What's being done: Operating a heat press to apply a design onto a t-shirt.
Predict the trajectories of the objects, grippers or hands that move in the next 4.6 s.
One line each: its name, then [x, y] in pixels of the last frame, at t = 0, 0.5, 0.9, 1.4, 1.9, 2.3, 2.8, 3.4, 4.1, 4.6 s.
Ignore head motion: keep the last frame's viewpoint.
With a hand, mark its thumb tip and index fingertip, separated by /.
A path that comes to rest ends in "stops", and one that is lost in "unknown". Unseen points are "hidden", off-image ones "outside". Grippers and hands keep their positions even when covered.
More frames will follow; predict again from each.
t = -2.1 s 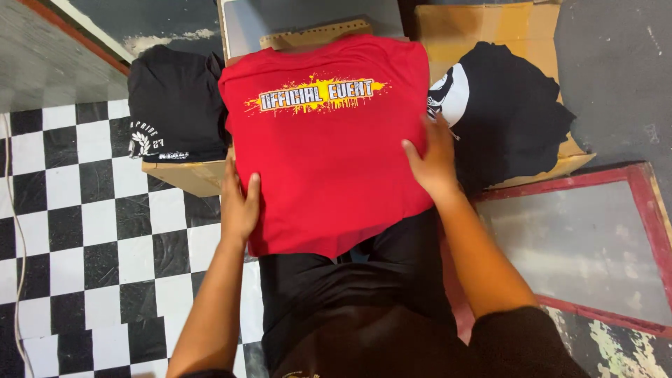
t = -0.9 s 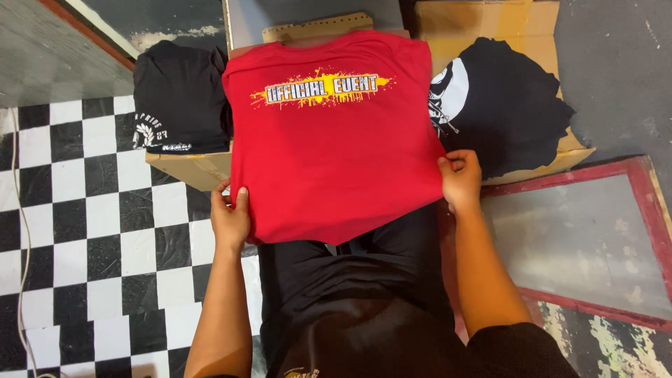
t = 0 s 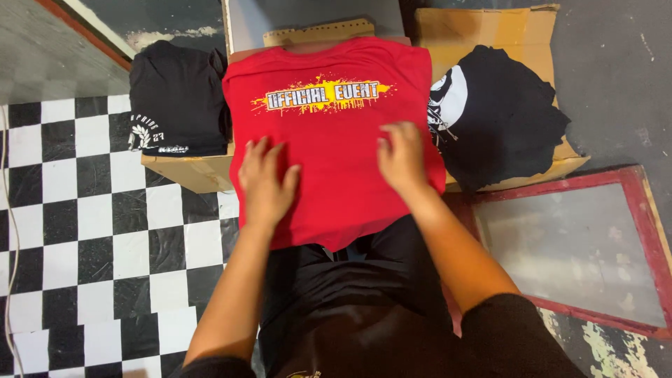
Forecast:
red printed t-shirt: [332, 145] [339, 139] [335, 140] [338, 144] [341, 138] [342, 141] [331, 83] [334, 86] [329, 89] [334, 95]
left hand: [297, 169]/[278, 143] [329, 163]/[305, 131] [320, 164]/[300, 134] [313, 167]/[296, 139] [279, 217]/[251, 190] [281, 239]/[246, 194] [275, 167]/[239, 135] [276, 166]/[245, 132] [250, 182]/[246, 185] [242, 177]/[225, 162]
right hand: [382, 141]/[385, 129] [283, 89]/[285, 70] [329, 122]/[332, 93] [377, 157]/[385, 128] [417, 197]/[440, 164] [421, 217]/[438, 169] [413, 146]/[428, 114] [413, 143]/[431, 109] [429, 153]/[428, 151] [433, 144]/[443, 130]

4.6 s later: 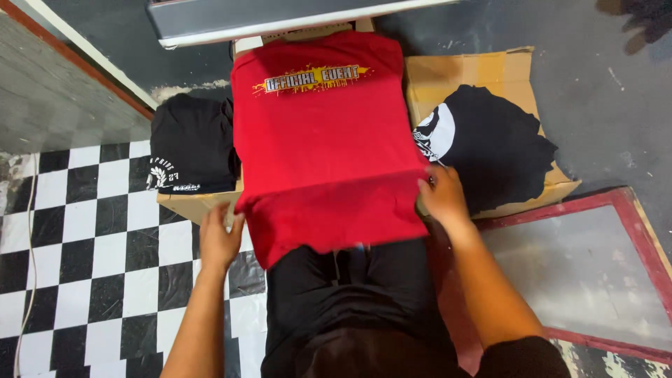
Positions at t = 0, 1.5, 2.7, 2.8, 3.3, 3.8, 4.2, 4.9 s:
red printed t-shirt: [326, 142] [335, 112] [238, 88] stops
black heat press top plate with lever handle: [284, 15] [284, 15] outside outside [306, 3] [328, 103] [333, 117] [331, 116]
left hand: [243, 216]/[228, 203] outside outside outside outside [322, 155]/[319, 154] [329, 172]/[329, 175] [328, 167]/[329, 172]
right hand: [420, 182]/[429, 169] outside outside outside outside [345, 134]/[349, 134] [356, 157]/[352, 158] [358, 152]/[351, 153]

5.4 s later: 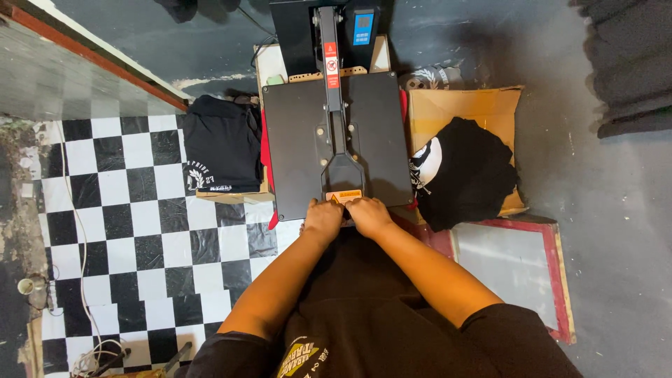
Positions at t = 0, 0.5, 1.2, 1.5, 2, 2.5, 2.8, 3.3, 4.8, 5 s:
black heat press top plate with lever handle: [336, 143] [336, 144] [336, 145] [335, 143] [336, 143] [336, 142] [335, 142] [336, 142] [334, 90] [337, 88]
left hand: [333, 215]/[334, 215] [331, 218]/[335, 215] [332, 218]/[335, 214] [333, 217]/[335, 214] [332, 217]/[334, 214] [331, 217]/[333, 215] [332, 215]/[335, 212] [331, 214]/[334, 213] [318, 4]/outside outside
right hand: [357, 213]/[353, 209] [356, 211]/[352, 208] [356, 212]/[352, 209] [354, 211]/[352, 208] [352, 212]/[351, 209] [354, 210]/[352, 208] [353, 210]/[352, 207] [353, 211]/[352, 208] outside outside

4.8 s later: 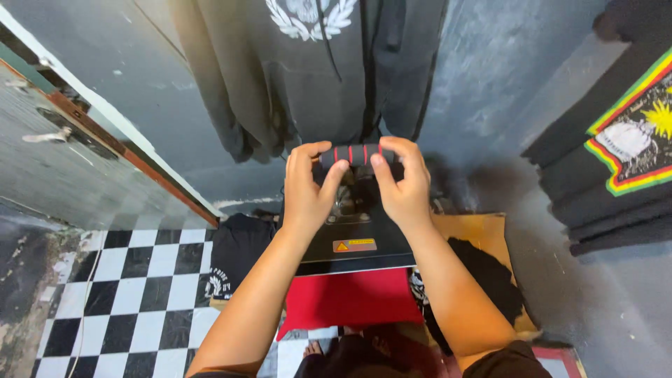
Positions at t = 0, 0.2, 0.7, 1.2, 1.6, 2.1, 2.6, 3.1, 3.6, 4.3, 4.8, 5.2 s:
black heat press top plate with lever handle: [350, 213] [352, 213] [346, 227] stops
dark hoodie with skull print: [315, 58] [315, 58] [315, 58] [315, 58] [315, 58] [315, 58] [315, 58] [315, 58] [266, 124] [273, 115] [274, 107] [261, 119]
left hand: [345, 167]/[331, 146] [341, 159]/[326, 140] [331, 185]/[314, 157] [287, 231]/[282, 219] [244, 234]/[243, 223] [230, 223]/[231, 214] [239, 197]/[238, 189] [249, 158]/[237, 150] [169, 212]/[157, 202] [226, 159]/[216, 138] [214, 159]/[220, 165] [197, 166]/[205, 165]
right hand: [373, 157]/[379, 143] [375, 151]/[382, 137] [382, 182]/[393, 160] [355, 224]/[355, 217] [317, 228]/[318, 221] [280, 232]/[281, 226] [261, 217]/[264, 212] [263, 193]/[266, 187] [309, 161]/[318, 177] [268, 198]/[274, 181] [284, 204]/[293, 184] [281, 210]/[298, 185]

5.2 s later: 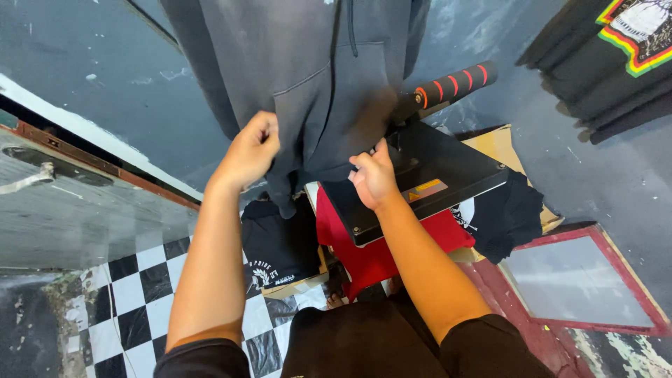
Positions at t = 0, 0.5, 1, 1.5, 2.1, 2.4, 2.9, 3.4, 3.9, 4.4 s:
dark hoodie with skull print: [310, 73] [304, 80] [304, 76] [304, 78] [308, 81] [310, 77] [315, 92] stops
brown bead bracelet: hidden hidden hidden hidden hidden hidden [282, 195] [246, 251] [259, 265] [222, 227]
left hand: [273, 122]/[272, 126] [300, 158]/[305, 138] [295, 152]/[315, 147] [300, 152]/[315, 133] [307, 147]/[311, 136] [283, 137]/[286, 127] [272, 188]/[275, 179] [230, 254]/[231, 246] [232, 270]/[227, 263] [236, 281]/[234, 275]
right hand: [354, 157]/[363, 130] [352, 159]/[357, 125] [348, 156]/[355, 117] [346, 158]/[360, 114] [338, 144]/[354, 121] [355, 146]/[376, 123] [292, 209]/[292, 160] [253, 259]/[250, 242] [259, 273]/[254, 260] [232, 239]/[227, 219]

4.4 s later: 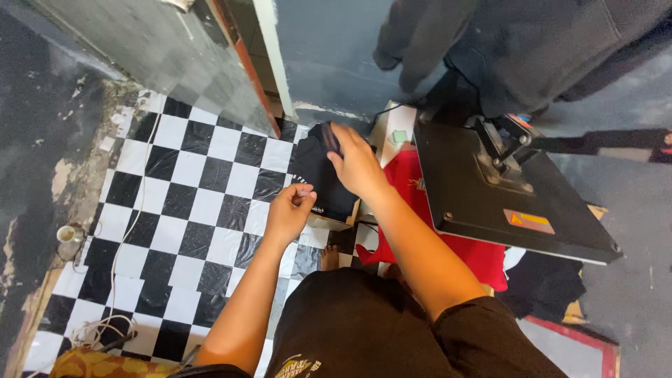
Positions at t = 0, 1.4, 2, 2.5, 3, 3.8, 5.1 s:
red printed t-shirt: [446, 247] [446, 247] [446, 247] [468, 256] [454, 255] [449, 247] [450, 270]
left hand: [314, 195]/[311, 188] [534, 218]/[527, 203] [547, 240]/[548, 224] [456, 252]/[453, 241] [424, 260]/[421, 239] [388, 266]/[376, 258] [440, 263]/[435, 240]
right hand: [332, 155]/[335, 134] [577, 231]/[587, 218] [591, 239]/[595, 228] [480, 251]/[483, 236] [476, 268]/[493, 253] [489, 288]/[504, 288] [460, 269]/[473, 252]

